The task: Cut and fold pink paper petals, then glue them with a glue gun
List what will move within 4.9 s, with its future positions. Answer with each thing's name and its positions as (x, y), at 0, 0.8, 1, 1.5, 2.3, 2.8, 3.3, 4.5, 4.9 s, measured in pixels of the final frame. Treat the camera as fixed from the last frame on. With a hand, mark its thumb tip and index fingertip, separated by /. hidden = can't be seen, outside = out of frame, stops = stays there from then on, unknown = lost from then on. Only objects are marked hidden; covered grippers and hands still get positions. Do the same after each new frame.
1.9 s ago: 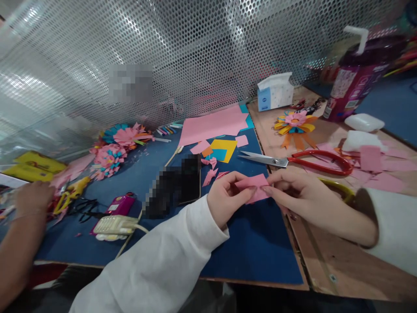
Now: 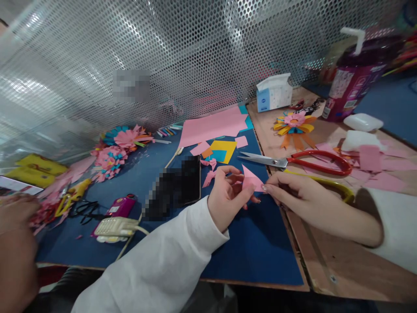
small folded pink paper petal: (253, 181) (258, 191) (259, 190) (260, 191) (270, 190) (263, 186) stops
left hand: (258, 185)/(238, 174) (260, 193)/(256, 190) (263, 198)/(257, 189) (264, 200)/(258, 189) (261, 204)/(270, 194) (265, 199)/(256, 172) (267, 198)/(259, 182) (267, 200)/(258, 183) (267, 196)/(257, 183)
right hand: (265, 187)/(268, 198) (266, 190)/(265, 199) (267, 189)/(265, 198) (269, 190)/(266, 199) (261, 197)/(281, 219) (265, 191)/(275, 209) (267, 190)/(273, 206) (263, 192)/(264, 196) (261, 190)/(262, 196)

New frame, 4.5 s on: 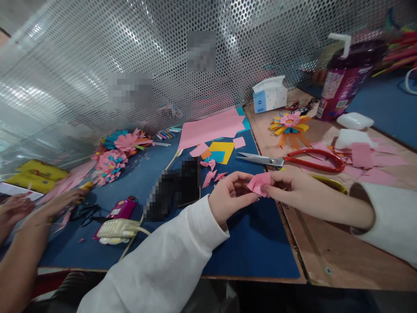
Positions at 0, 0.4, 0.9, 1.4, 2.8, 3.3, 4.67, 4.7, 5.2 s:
small folded pink paper petal: (259, 183) (257, 184) (260, 184) (257, 183) (264, 198) (260, 191) stops
left hand: (264, 198)/(255, 182) (264, 193)/(255, 182) (264, 195)/(252, 172) (264, 190)/(252, 173) (260, 193)/(261, 188) (259, 189)/(255, 192) (258, 185)/(254, 194) stops
right hand: (260, 190)/(261, 194) (258, 188)/(260, 194) (257, 184)/(258, 189) (256, 181)/(260, 189) (257, 197)/(261, 208) (267, 193)/(266, 191) (265, 192)/(261, 192) (266, 192)/(261, 192) (266, 199)/(259, 201)

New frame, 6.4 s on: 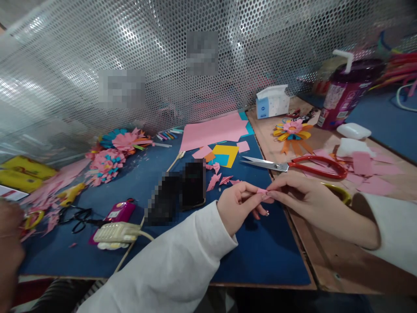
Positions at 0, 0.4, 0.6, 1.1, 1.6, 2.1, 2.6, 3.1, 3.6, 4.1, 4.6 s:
small folded pink paper petal: (265, 194) (263, 193) (263, 193) (265, 197) (267, 204) (269, 204) (265, 192) (263, 187) (269, 192) (267, 193) (265, 193)
left hand: (271, 193)/(264, 196) (269, 192)/(263, 196) (269, 192)/(262, 195) (269, 199)/(266, 202) (269, 210)/(271, 211) (275, 206)/(270, 212) (268, 189)/(260, 194) (266, 185)/(257, 190) (269, 190)/(265, 193) (270, 192)/(265, 198) (275, 195)/(265, 197)
right hand: (270, 192)/(266, 195) (268, 192)/(263, 195) (268, 192)/(264, 196) (271, 195)/(267, 201) (274, 200)/(272, 208) (272, 200)/(272, 207) (274, 193)/(271, 195) (279, 193)/(263, 187) (269, 193)/(266, 194) (270, 193)/(267, 196) (267, 192)/(267, 197)

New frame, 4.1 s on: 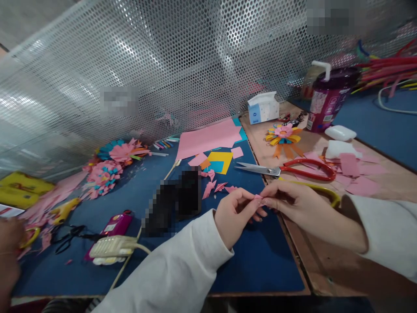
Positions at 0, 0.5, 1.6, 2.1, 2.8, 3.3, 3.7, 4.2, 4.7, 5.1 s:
small folded pink paper petal: (259, 199) (258, 199) (251, 183) (249, 183) (250, 181) (248, 186) (246, 187) (242, 182) (242, 184) (248, 184)
left hand: (262, 198)/(258, 203) (267, 201)/(259, 203) (257, 189)/(247, 184) (253, 184)/(243, 181) (252, 181)/(248, 181) (251, 181)/(242, 181) (248, 180)/(239, 179) (243, 174)/(242, 177) (244, 176)/(241, 181) (248, 180)/(242, 182)
right hand: (262, 199)/(260, 202) (259, 198)/(260, 203) (254, 183)/(249, 180) (252, 186)/(247, 181) (258, 180)/(252, 180) (256, 184)/(254, 186) (253, 188)/(249, 186) (251, 191)/(247, 186) (250, 193)/(245, 185) (255, 181)/(251, 177)

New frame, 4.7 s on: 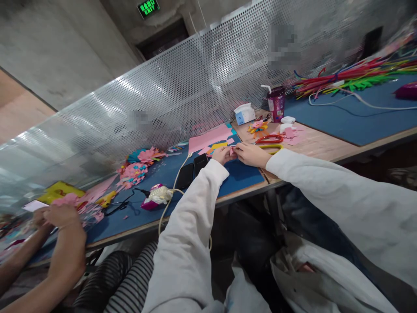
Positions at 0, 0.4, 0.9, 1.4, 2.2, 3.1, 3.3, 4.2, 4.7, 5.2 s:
left hand: (232, 147)/(231, 149) (235, 147)/(231, 149) (235, 149)/(235, 150) (236, 150)/(235, 151) (239, 151)/(236, 153) (237, 152)/(234, 152) (235, 151)/(233, 151) (237, 151)/(233, 152) (240, 155)/(235, 154) (242, 154)/(238, 155)
right hand: (237, 155)/(234, 153) (238, 147)/(237, 147) (237, 150)/(240, 154) (236, 151)/(241, 155) (237, 149)/(241, 153) (237, 151)/(235, 145) (236, 153)/(235, 151) stops

